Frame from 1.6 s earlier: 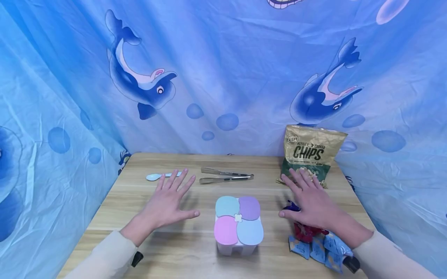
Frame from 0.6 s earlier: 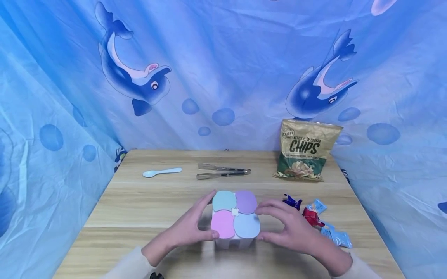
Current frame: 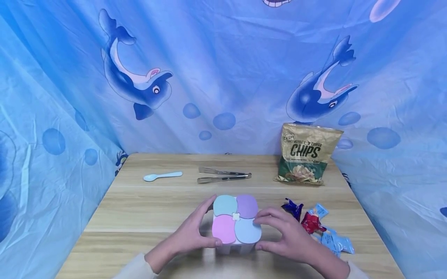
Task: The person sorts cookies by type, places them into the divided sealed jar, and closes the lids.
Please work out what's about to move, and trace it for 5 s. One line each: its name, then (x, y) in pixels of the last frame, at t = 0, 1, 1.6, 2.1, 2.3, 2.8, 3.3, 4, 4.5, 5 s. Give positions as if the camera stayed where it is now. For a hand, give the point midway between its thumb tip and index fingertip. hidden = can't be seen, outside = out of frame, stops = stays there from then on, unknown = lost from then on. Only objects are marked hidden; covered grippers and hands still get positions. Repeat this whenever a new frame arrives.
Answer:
divided jar with four pastel lids: (236, 222) (239, 214) stops
light blue hinged jar lid: (248, 230) (250, 220) (250, 219) (250, 218) (250, 217) (249, 210) (247, 206) stops
left hand: (215, 220) (218, 209) unknown
right hand: (251, 238) (252, 227) (252, 227) (254, 224) (253, 221) (252, 208) (250, 201) (247, 198) stops

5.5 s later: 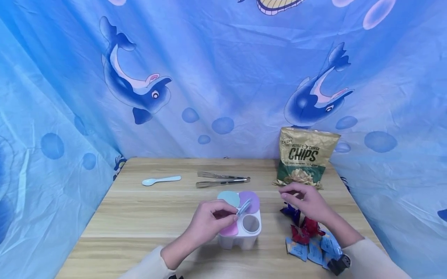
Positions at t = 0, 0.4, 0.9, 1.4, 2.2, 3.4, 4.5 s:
dark blue wrapped cookie: (291, 212) (291, 212) (291, 212) (290, 214) (288, 202) (257, 223) (251, 228)
right hand: (278, 195) (295, 198) (293, 209) (292, 213) (288, 201) (257, 217) (249, 228)

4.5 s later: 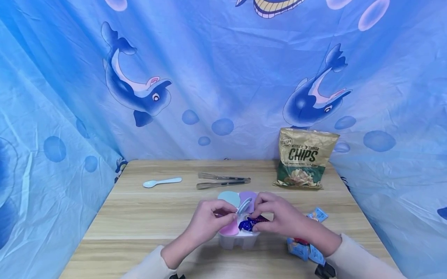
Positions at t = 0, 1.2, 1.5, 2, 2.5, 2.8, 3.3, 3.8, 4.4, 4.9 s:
red wrapped cookie: (312, 226) (312, 226) (312, 226) (312, 226) (312, 226) (312, 226) (311, 228) (311, 229) (310, 227) (301, 217)
right hand: (249, 228) (245, 229) (250, 224) (280, 207) (304, 217) (311, 225) (313, 231) (314, 233) (313, 231) (303, 218)

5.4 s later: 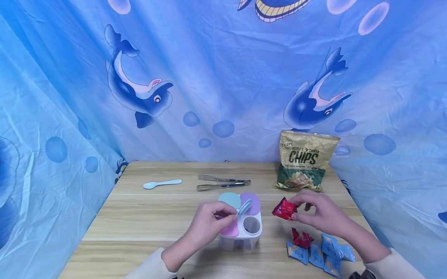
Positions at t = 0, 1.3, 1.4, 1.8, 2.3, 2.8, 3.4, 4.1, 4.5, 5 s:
red wrapped cookie: (285, 209) (254, 220) (253, 220) (251, 221) (250, 222) stops
right hand: (287, 212) (251, 224) (250, 224) (250, 229) (247, 228) (246, 232) stops

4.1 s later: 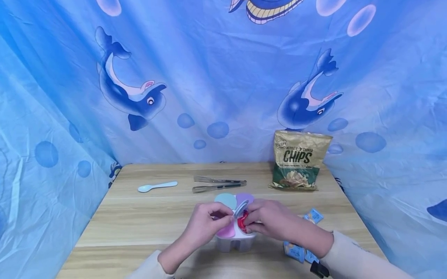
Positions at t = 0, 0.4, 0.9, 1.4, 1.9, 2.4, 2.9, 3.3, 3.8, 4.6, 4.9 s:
red wrapped cookie: (297, 241) (297, 241) (297, 241) (297, 241) (297, 241) (297, 241) (295, 237) (296, 236) (297, 236) (289, 227) (280, 223)
right hand: (241, 233) (242, 233) (240, 232) (243, 229) (272, 218) (289, 228) (291, 237) (292, 239) (292, 239) (284, 230) (276, 224)

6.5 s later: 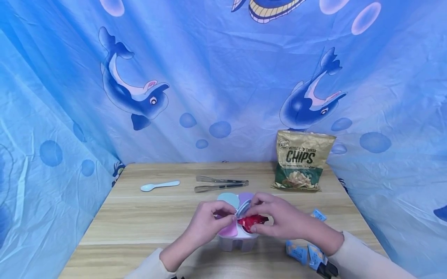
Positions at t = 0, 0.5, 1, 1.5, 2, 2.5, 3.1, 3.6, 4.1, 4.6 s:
left hand: (233, 218) (233, 218) (233, 218) (233, 218) (232, 218) (231, 219) (232, 217) (232, 218) (232, 218) (217, 203)
right hand: (243, 226) (248, 229) (246, 228) (245, 228) (245, 230) (242, 229) (244, 229) (248, 202) (244, 203) (251, 210)

